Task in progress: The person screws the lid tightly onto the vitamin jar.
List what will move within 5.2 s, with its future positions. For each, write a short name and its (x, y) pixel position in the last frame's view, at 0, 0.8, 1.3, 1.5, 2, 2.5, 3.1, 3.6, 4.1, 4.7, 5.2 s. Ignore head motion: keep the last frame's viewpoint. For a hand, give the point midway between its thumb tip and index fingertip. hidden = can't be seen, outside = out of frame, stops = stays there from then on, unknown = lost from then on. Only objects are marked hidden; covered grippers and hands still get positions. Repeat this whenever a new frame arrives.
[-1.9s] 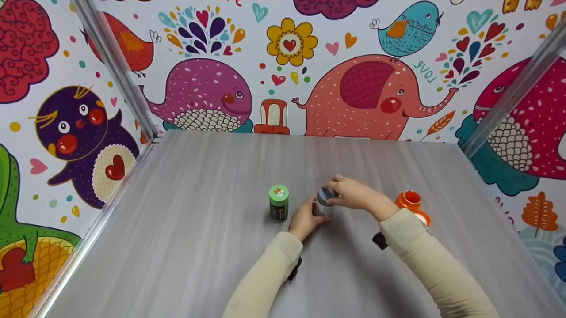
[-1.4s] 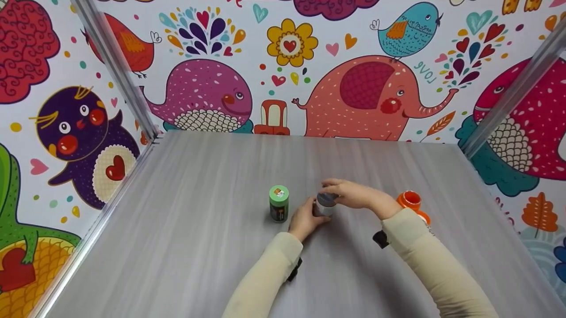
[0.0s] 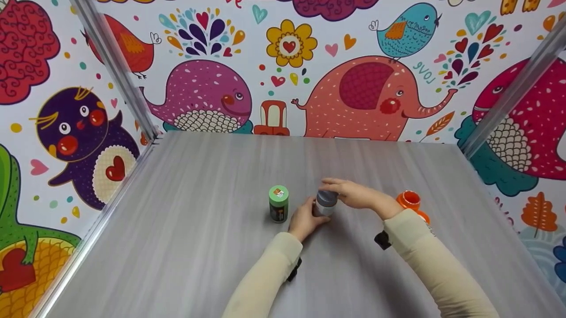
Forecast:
orange vitamin jar: (408, 201) (408, 201) (408, 201) (408, 201) (408, 201) (408, 201) (408, 201) (403, 209) (393, 211) (356, 223) (343, 230)
left hand: (324, 213) (325, 213) (324, 212) (324, 212) (324, 213) (323, 214) (316, 215) (311, 223) (312, 229) (324, 235) (327, 237)
right hand: (330, 196) (327, 197) (325, 198) (324, 199) (325, 198) (351, 192) (402, 199) (403, 204) (392, 207) (356, 220) (341, 228)

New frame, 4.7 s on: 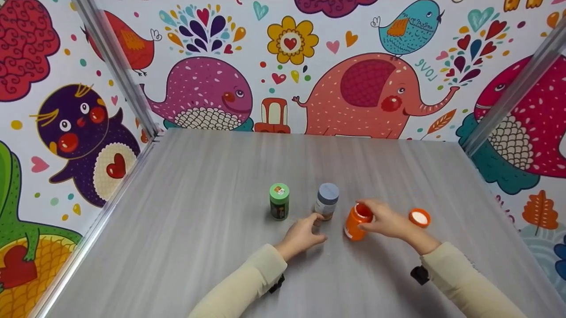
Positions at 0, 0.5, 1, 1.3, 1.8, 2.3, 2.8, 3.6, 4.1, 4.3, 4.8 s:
orange vitamin jar: (357, 221) (344, 228) (345, 228) (345, 228) (345, 228) (346, 226) (346, 226) (370, 225) (370, 225) (368, 226) (355, 228)
orange jar lid: (419, 217) (419, 217) (419, 217) (419, 217) (418, 216) (419, 216) (419, 217) (419, 217) (396, 225) (388, 228) (375, 231)
left hand: (325, 232) (327, 235) (328, 235) (333, 234) (340, 233) stops
right hand: (357, 218) (342, 225) (350, 225) (378, 216) (412, 216) (417, 218) (417, 221) (417, 221) (389, 229) (380, 233) (367, 236)

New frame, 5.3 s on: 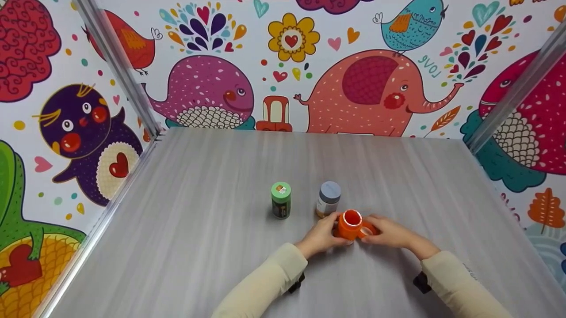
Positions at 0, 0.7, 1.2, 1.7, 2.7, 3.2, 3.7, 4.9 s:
orange jar lid: (368, 231) (373, 227) (372, 219) (370, 213) (354, 216) stops
right hand: (359, 236) (370, 231) (369, 225) (367, 219) (350, 223) (348, 224) stops

